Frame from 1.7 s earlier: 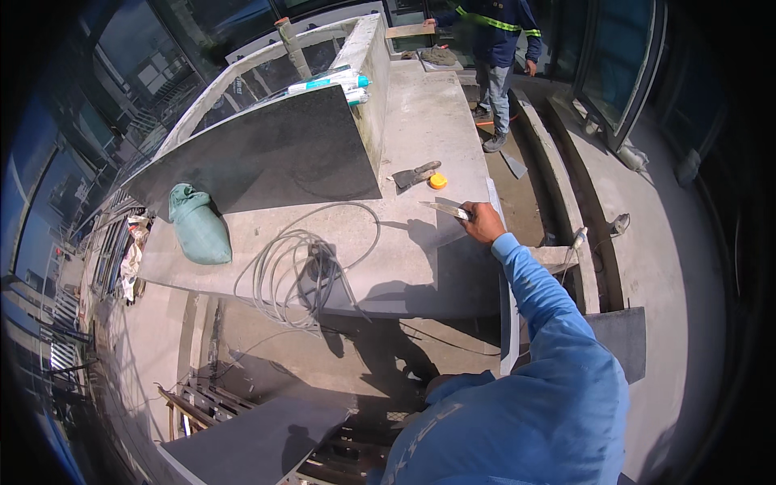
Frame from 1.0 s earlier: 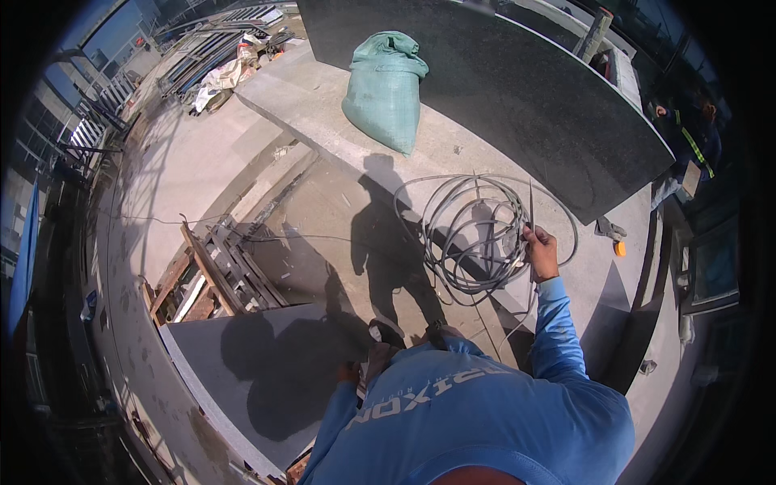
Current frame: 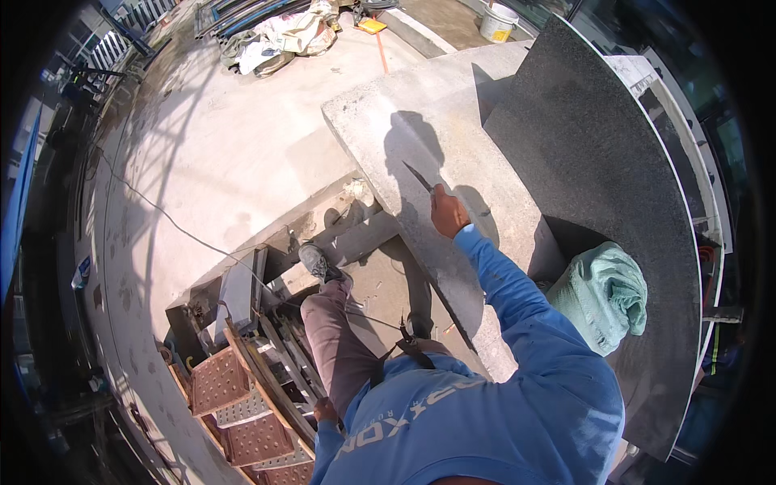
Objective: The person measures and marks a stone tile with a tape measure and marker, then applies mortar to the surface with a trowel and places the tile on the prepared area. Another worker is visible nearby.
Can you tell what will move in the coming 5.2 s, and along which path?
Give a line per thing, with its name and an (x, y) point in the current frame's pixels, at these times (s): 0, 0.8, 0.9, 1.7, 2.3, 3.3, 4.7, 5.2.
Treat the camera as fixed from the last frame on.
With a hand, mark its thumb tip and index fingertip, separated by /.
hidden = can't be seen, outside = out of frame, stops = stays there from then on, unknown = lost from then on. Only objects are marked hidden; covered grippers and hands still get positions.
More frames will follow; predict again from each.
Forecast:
pointed steel trowel: (423, 181) (368, 158) (367, 155) (405, 79) (402, 71) (509, 40) (497, 30) (522, 7)
long aluminium straightedge tube: hidden (526, 17) (526, 17) (526, 17) (526, 17) (526, 17) (543, 25) outside
left hand: (328, 396)/(326, 396) (202, 162)/(202, 169) (210, 159)/(209, 166) (285, 47)/(281, 51) outside (452, 10)/(445, 11) (529, 11)/(536, 13) outside
right hand: (439, 205)/(443, 200) (364, 164)/(368, 170) (365, 159)/(370, 166) (393, 78)/(396, 86) (391, 66)/(392, 74) (504, 36)/(505, 40) (493, 23)/(489, 26) outside

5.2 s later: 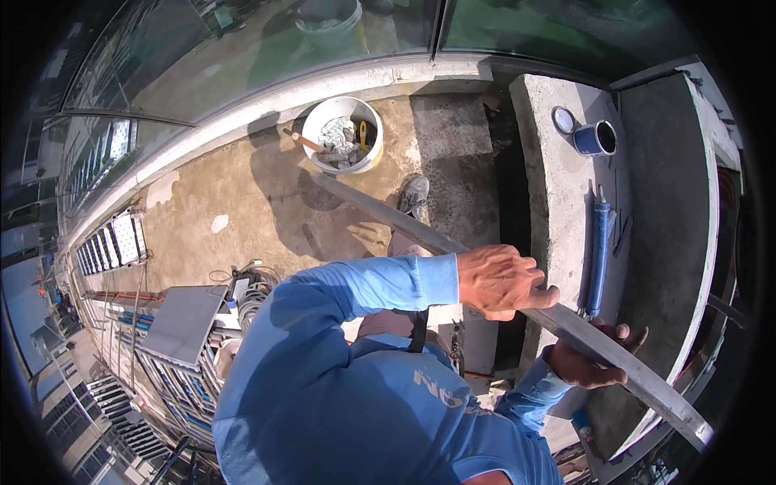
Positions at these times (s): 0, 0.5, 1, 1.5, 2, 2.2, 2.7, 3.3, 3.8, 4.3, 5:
pointed steel trowel: (522, 345) (585, 361) (558, 311) (562, 329) (549, 354) (543, 364) (526, 390) outside hidden hidden hidden
long aluminium straightedge tube: (533, 303) (538, 294) (538, 287) (533, 300) (529, 301) (527, 302) (524, 369) outside outside outside outside
tape measure: hidden hidden hidden hidden hidden (354, 133) (394, 237) (437, 448) (552, 436) (524, 469) outside
blue bottle with orange cap: (582, 427) (582, 427) (582, 427) (582, 427) (582, 427) (582, 427) (582, 427) (582, 427) (582, 427) (581, 418) outside
left hand: (508, 301)/(552, 284) (520, 297)/(542, 278) (356, 131)/(352, 129) (361, 149)/(361, 146) (365, 144)/(362, 143) (361, 132)/(358, 131) (385, 215)/(402, 217) (454, 452)/(457, 445) (559, 445)/(573, 436) (586, 420)/(592, 412) outside
right hand: (618, 382)/(642, 326) (579, 326)/(585, 305) (606, 300)/(606, 306) (612, 321)/(611, 329) (610, 334)/(608, 340) (603, 333)/(600, 338) (527, 341)/(532, 341) outside outside outside outside

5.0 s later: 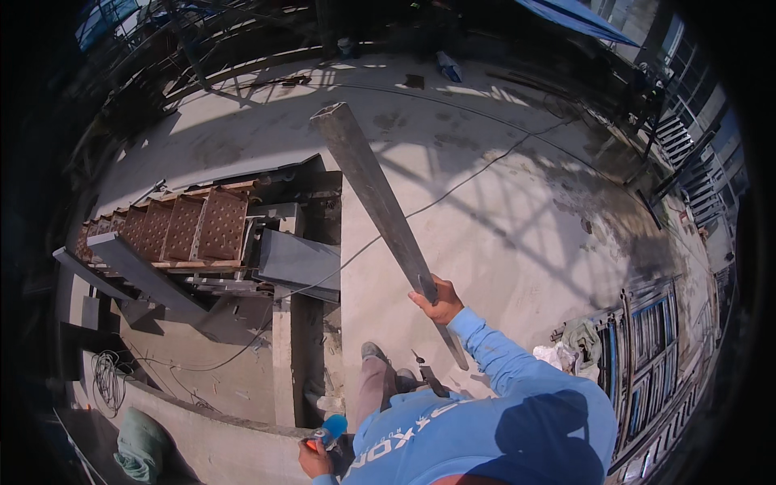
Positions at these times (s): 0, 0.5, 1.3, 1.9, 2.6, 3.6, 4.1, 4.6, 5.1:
long aluminium straightedge tube: (406, 249) (418, 131) (384, 39) (299, 40) (230, 37) (135, 84) (110, 108) (81, 144) (62, 167)
tape measure: (339, 458) hidden hidden (265, 97) (235, 90) (151, 118) (120, 148) (91, 178) hidden
blue bottle with orange cap: (326, 434) (301, 279) (308, 135) (267, 95) (230, 94) (148, 122) (120, 151) (90, 182) hidden
left hand: (319, 441)/(308, 441) (299, 272)/(288, 271) (305, 132)/(294, 135) (264, 92)/(256, 95) (230, 92)/(226, 97) (147, 121)/(147, 125) (117, 152)/(117, 155) (89, 180)/(88, 185) (81, 197)/(81, 200)
right hand: (412, 296)/(421, 289) (424, 165)/(434, 165) (379, 45)/(385, 50) (315, 40)/(315, 39) (233, 41)/(235, 40) (137, 90)/(138, 90) (109, 115)/(109, 115) (82, 149)/(83, 149) (62, 173)/(63, 173)

